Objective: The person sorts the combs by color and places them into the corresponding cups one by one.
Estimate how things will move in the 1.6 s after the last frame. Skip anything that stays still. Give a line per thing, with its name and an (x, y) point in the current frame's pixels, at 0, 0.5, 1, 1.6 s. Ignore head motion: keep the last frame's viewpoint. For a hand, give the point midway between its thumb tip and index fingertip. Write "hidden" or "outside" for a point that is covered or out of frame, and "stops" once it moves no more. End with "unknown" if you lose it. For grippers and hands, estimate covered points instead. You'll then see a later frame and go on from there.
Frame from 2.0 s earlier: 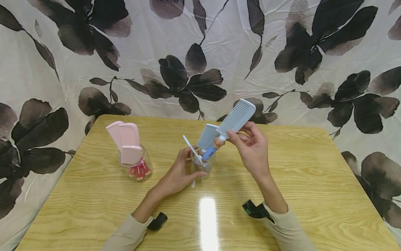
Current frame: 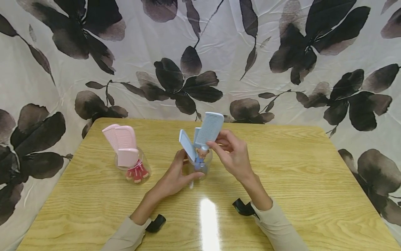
light blue comb with doll handle: (207, 137) (209, 138) (204, 145) (197, 150)
right hand: (204, 140) (206, 140) (202, 144) (194, 155)

